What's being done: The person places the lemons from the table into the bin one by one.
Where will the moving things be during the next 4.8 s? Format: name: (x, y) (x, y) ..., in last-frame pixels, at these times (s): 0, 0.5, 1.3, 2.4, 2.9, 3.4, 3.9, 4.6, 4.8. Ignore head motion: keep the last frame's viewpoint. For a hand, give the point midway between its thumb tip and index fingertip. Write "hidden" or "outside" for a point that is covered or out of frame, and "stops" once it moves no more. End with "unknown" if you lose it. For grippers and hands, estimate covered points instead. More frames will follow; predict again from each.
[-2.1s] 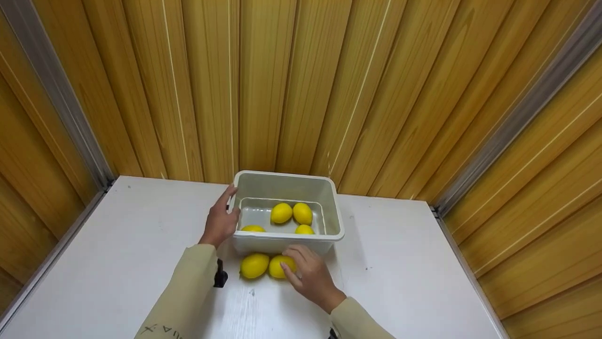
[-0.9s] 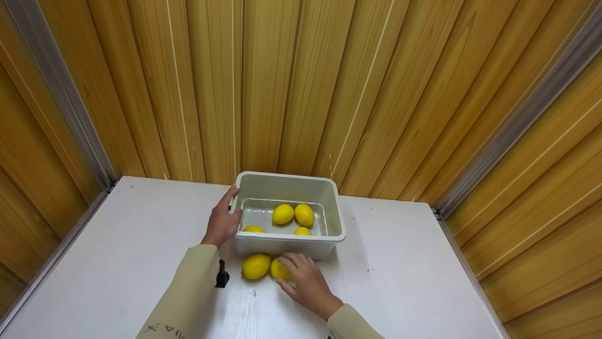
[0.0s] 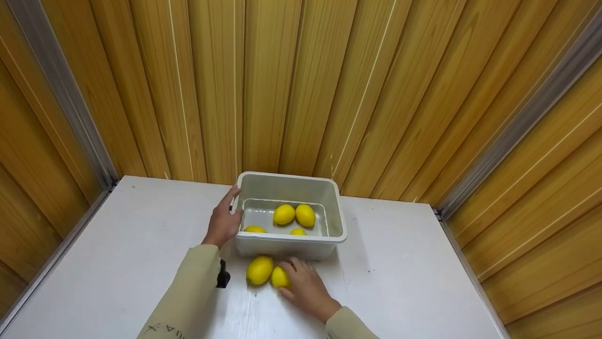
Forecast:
yellow lemon: (283, 276) (284, 275) (286, 270) (288, 263) (291, 261) (297, 252) (303, 240) (311, 227) (312, 224)
right hand: (283, 279) (285, 278) (286, 272) (288, 266) (291, 261) (298, 253) (304, 241) (311, 227) (313, 225)

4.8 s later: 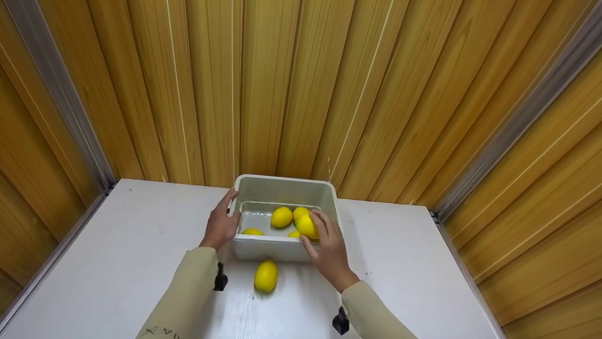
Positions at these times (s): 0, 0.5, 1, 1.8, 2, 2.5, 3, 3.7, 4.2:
yellow lemon: (309, 226) (311, 222) (311, 226) (278, 232) stops
right hand: (310, 227) (312, 223) (311, 223) (302, 239) (301, 244) (293, 256) (285, 263) (276, 272) (267, 280)

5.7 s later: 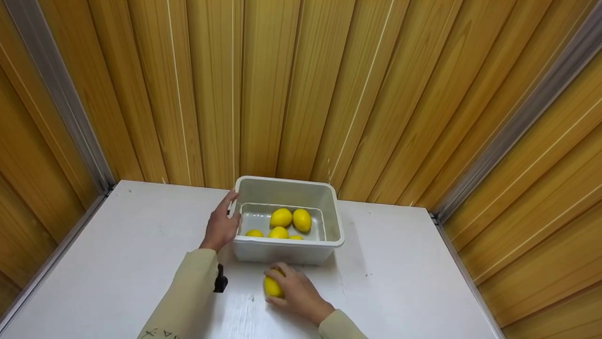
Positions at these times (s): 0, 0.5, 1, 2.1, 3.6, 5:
yellow lemon: (275, 284) (276, 280) (278, 274) (285, 257) (298, 226) (299, 232)
right hand: (270, 289) (271, 283) (273, 276) (282, 257) (293, 225) (297, 229)

